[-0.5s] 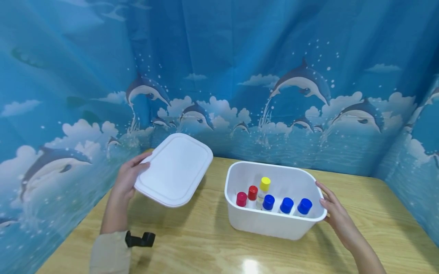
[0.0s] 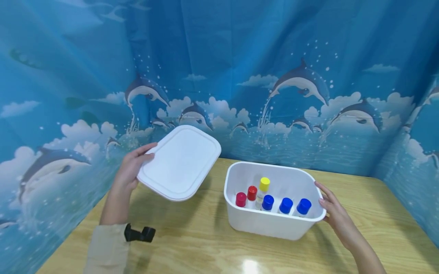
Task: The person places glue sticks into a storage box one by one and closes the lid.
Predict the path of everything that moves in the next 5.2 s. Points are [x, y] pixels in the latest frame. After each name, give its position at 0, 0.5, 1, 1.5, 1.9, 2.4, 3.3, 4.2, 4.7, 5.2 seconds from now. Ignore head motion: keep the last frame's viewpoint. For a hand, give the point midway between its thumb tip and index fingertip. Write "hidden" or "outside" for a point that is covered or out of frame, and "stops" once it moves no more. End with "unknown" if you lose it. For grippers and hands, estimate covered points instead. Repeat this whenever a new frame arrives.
white plastic box lid: [180, 162] [191, 160] [209, 162] [227, 166] [243, 173] [251, 174] [275, 169] [274, 182] stops
left hand: [154, 146] [165, 141] [184, 142] [204, 143] [218, 147] [225, 148] [226, 160] [231, 171] [233, 175] [234, 173]
right hand: [318, 190] [318, 189] [309, 165] [282, 153] [279, 150] [285, 148] [317, 160] [314, 182] [315, 186] [315, 186]

